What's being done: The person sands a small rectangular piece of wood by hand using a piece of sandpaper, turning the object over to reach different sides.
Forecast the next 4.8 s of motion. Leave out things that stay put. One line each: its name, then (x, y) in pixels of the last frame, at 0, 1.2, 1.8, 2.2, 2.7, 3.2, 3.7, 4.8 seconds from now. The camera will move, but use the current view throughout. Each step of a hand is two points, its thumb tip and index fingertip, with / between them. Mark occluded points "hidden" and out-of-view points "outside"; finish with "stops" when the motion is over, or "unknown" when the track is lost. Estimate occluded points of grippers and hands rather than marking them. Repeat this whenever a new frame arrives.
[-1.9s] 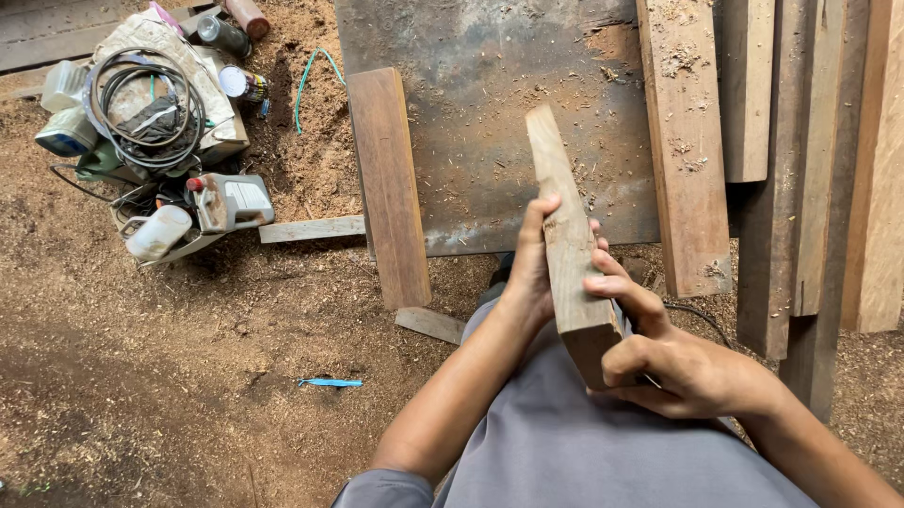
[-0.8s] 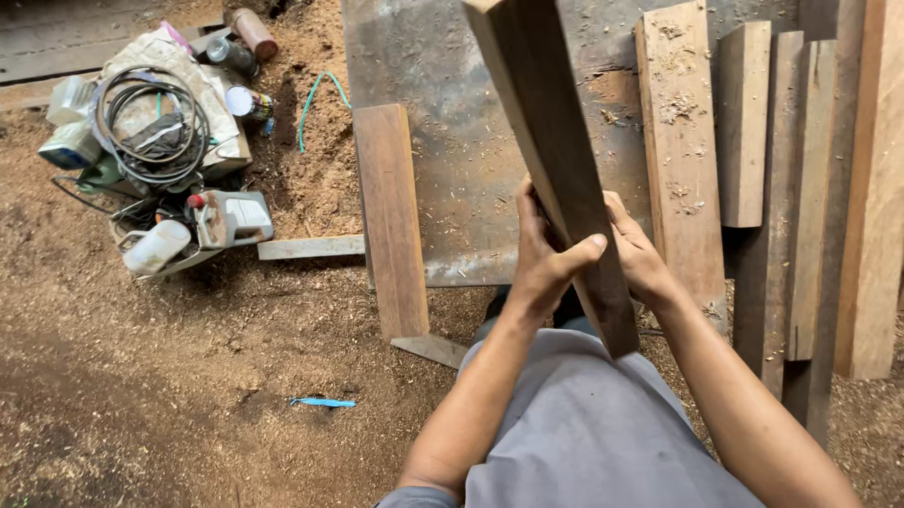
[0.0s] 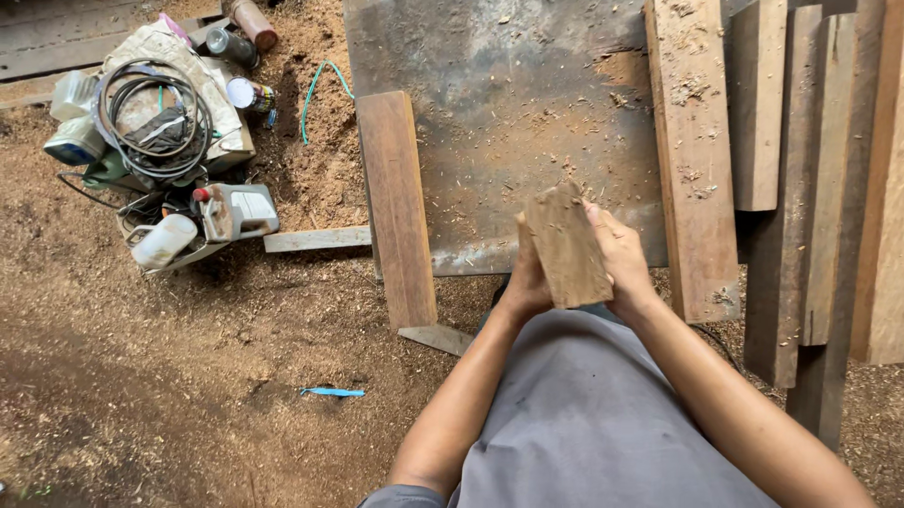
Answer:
long rectangular wooden block: (568, 247) (582, 289) (631, 280) (594, 295) (610, 304) (612, 274) (593, 295) (581, 324)
dark brown piece of sandpaper: hidden (622, 266) (686, 262) (604, 245) (596, 244) (601, 250) (606, 255) (607, 281)
left hand: (592, 262)/(561, 199) (616, 323)/(556, 223) (663, 317)/(609, 224) (650, 310)/(609, 237) (645, 326)/(614, 239) (639, 320)/(588, 214) (641, 327)/(597, 220) (637, 320)/(609, 246)
right hand: (592, 213)/(568, 208) (682, 233)/(646, 243) (683, 243)/(676, 230) (603, 306)/(595, 290) (588, 277)/(587, 275) (621, 235)/(609, 226) (609, 283)/(576, 278) (611, 339)/(582, 333)

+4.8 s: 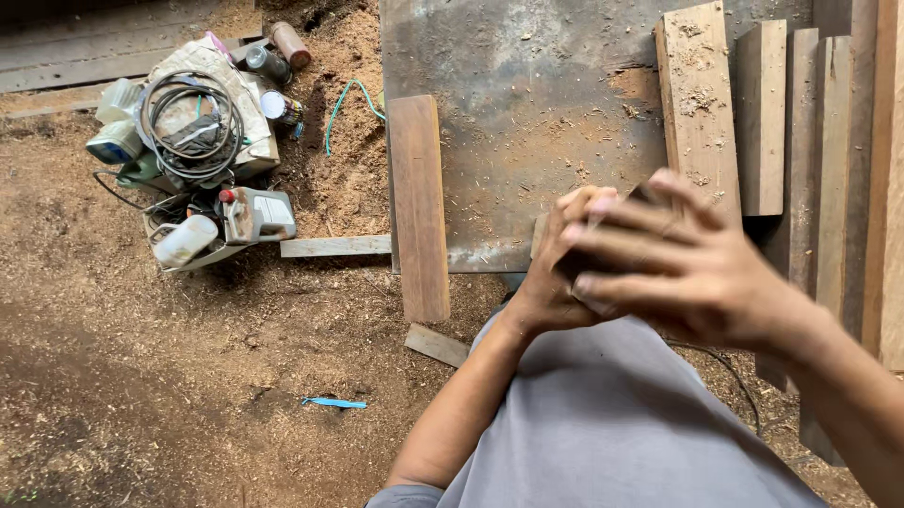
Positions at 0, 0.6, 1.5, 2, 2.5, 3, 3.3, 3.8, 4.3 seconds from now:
long rectangular wooden block: (582, 289) hidden hidden (594, 234) (590, 225) (586, 215) (576, 232) (587, 251) (561, 254)
dark brown piece of sandpaper: (607, 240) (595, 221) (595, 245) (656, 231) (600, 244) (631, 234) (620, 241) (633, 245) (605, 259)
left hand: (635, 290)/(609, 208) (621, 242)/(590, 177) (617, 262)/(609, 204) (624, 264)/(616, 193) (621, 252)/(620, 201) (616, 235)/(613, 171) (618, 251)/(615, 187) (613, 261)/(611, 209) (613, 266)/(611, 220)
right hand: (611, 298)/(584, 286) (577, 285)/(583, 239) (570, 311)/(575, 220) (610, 286)/(628, 189) (566, 292)/(582, 226) (581, 259)/(617, 200) (579, 269)/(608, 202) (594, 308)/(601, 210) (590, 319)/(583, 221)

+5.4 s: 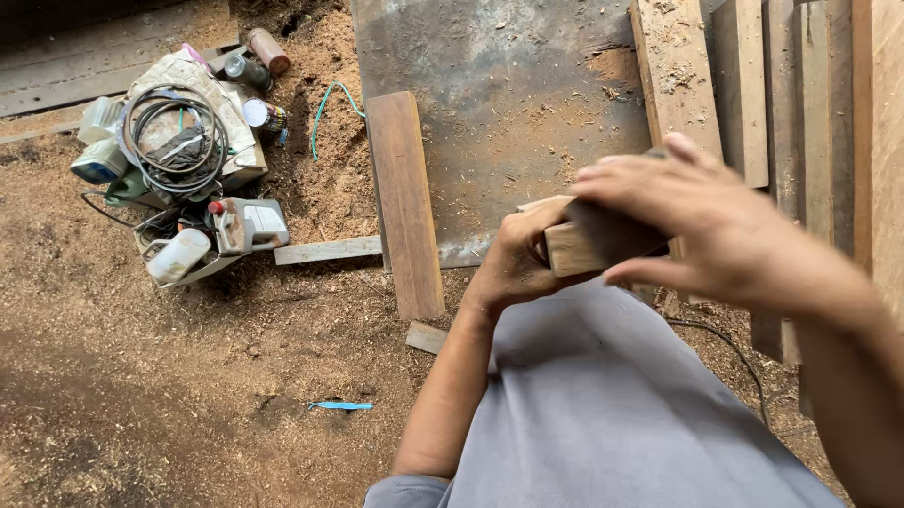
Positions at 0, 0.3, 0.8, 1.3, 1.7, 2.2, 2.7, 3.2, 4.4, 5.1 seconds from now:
long rectangular wooden block: (571, 247) (559, 247) (608, 215) (608, 222) (594, 219) (562, 220) (569, 220) (567, 216) (585, 209) (608, 161)
dark brown piece of sandpaper: (619, 230) (602, 240) (664, 208) (639, 194) (606, 204) (587, 238) (595, 205) (630, 230) (660, 174) (628, 179)
left hand: (599, 264)/(592, 215) (598, 263)/(591, 202) (594, 246)/(596, 182) (601, 250)/(601, 192) (588, 229)/(593, 171) (542, 243)/(555, 194) (550, 244)/(558, 202) (579, 247)/(583, 174) (592, 243)/(580, 155) (635, 162)/(597, 114)
right hand: (606, 288)/(576, 181) (600, 289)/(575, 192) (674, 273)/(656, 158) (651, 255)/(621, 163) (612, 251)/(589, 173) (593, 297)/(578, 199) (581, 255)/(570, 171) (616, 296)/(616, 182) (689, 225)/(679, 144) (670, 172)/(609, 123)

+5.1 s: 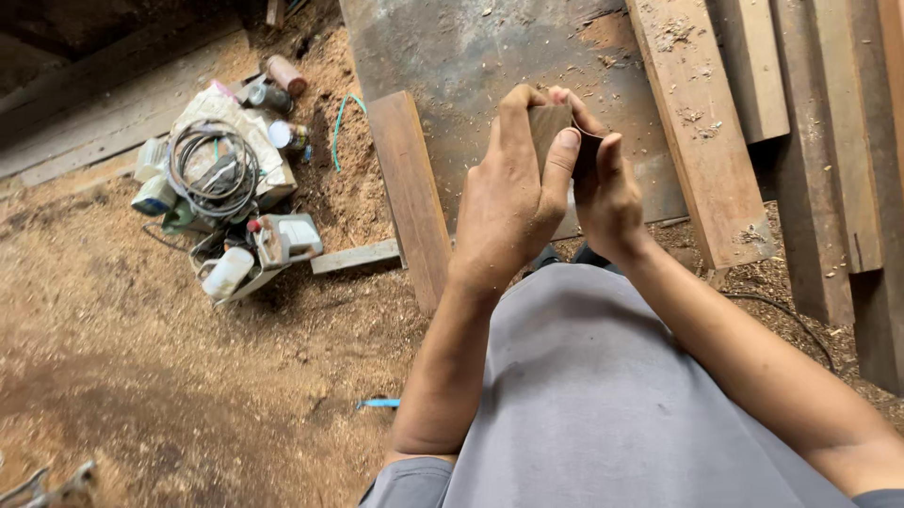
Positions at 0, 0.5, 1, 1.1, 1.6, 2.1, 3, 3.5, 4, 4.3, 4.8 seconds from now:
long rectangular wooden block: (548, 134) (531, 159) (529, 160) (525, 161) (533, 165) (530, 176) (548, 192) (549, 188) (563, 184) (572, 208) (519, 194)
dark brown piece of sandpaper: (585, 147) (555, 163) (552, 162) (547, 174) (556, 173) (552, 159) (561, 177) (565, 233) (568, 156) (570, 160) (532, 177)
left hand: (571, 132)/(533, 88) (523, 132)/(519, 94) (516, 140)/(515, 113) (511, 137)/(510, 110) (516, 144)/(507, 109) (518, 155)/(513, 122) (519, 132)/(531, 140) (526, 127)/(540, 137) (541, 130)/(547, 141) (553, 161)/(559, 156) (496, 144)/(507, 136)
right hand: (620, 134)/(562, 92) (589, 152)/(543, 132) (553, 150)/(536, 142) (566, 167)/(546, 156) (565, 135)/(542, 137) (565, 108)/(573, 138) (566, 121)/(561, 162) (569, 160)/(568, 193) (574, 102)/(572, 146) (566, 113)/(572, 157) (541, 219)/(542, 209)

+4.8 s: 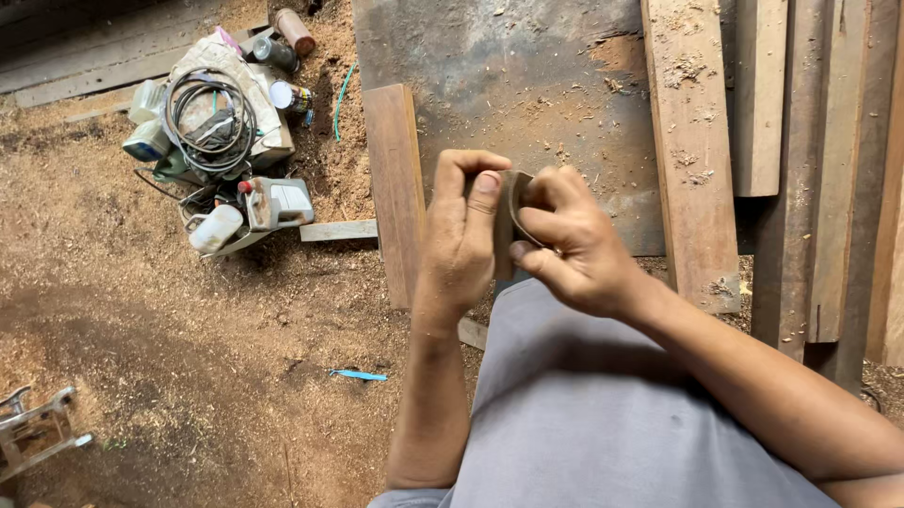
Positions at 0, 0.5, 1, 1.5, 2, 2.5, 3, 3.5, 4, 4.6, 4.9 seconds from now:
long rectangular wooden block: (504, 226) (495, 207) (502, 217) (501, 220) (500, 210) (504, 215) (495, 209) (503, 210) (498, 206) (482, 216) (495, 219)
dark brown piece of sandpaper: (521, 209) (498, 241) (530, 221) (535, 268) (540, 242) (537, 225) (533, 210) (541, 181) (525, 183) (509, 186) (523, 182)
left hand: (488, 172)/(502, 164) (458, 167)/(474, 161) (482, 167)/(499, 155) (481, 168)/(500, 164) (478, 173)/(496, 163) (481, 168)/(501, 156) (475, 161)/(495, 151) (485, 162)/(507, 153) (474, 158)/(497, 147) (453, 172)/(474, 163) (476, 172)/(496, 165)
right hand: (523, 253)/(525, 242) (510, 294)/(517, 269) (533, 276)/(541, 266) (534, 293)/(536, 280) (546, 282)/(545, 275) (532, 260)/(527, 253) (540, 238)/(545, 233) (543, 210)/(528, 182) (528, 216)/(520, 139) (523, 219)/(502, 147) (530, 217)/(505, 137)

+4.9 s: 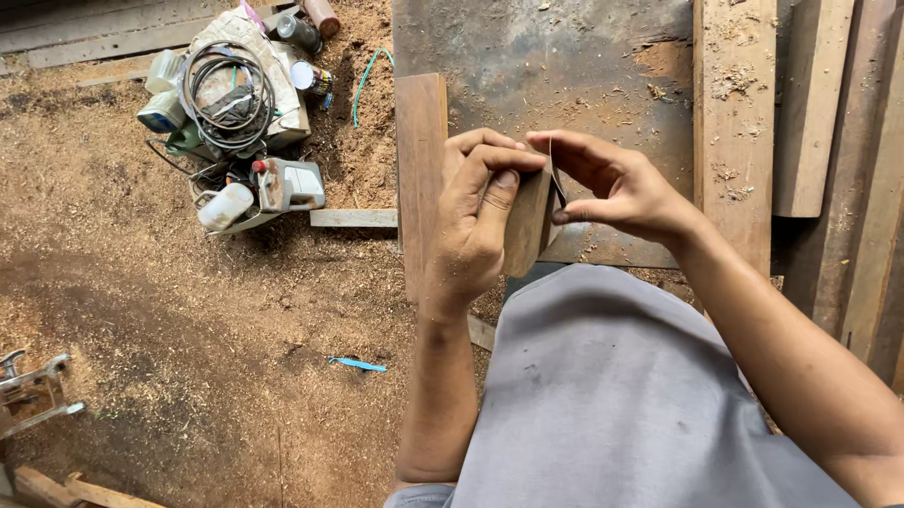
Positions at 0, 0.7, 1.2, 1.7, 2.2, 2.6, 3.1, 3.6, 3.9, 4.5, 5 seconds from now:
long rectangular wooden block: (530, 219) (558, 228) (542, 226) (546, 221) (543, 212) (538, 214) (541, 213) (554, 221) (540, 222) (551, 217) (550, 220)
dark brown piece of sandpaper: (555, 179) (579, 180) (576, 187) (573, 185) (573, 183) (566, 184) (564, 179) (574, 199) (567, 193) (574, 217) (576, 208)
left hand: (514, 167)/(536, 161) (555, 181)/(575, 174) (535, 174)/(550, 174) (539, 170)/(545, 163) (531, 163)/(536, 153) (521, 160)/(527, 153) (528, 162)/(534, 159) (544, 171)/(553, 162) (529, 162)/(533, 157) (535, 160)/(541, 153) (532, 166)/(545, 157)
right hand: (560, 216)/(540, 129) (575, 229)/(549, 143) (583, 236)/(555, 145) (576, 228)/(555, 141) (581, 203)/(576, 145) (567, 205)/(563, 142) (564, 197)/(558, 141) (566, 223)/(565, 137) (575, 212)/(579, 156) (578, 174)/(559, 165) (586, 180)/(570, 196)

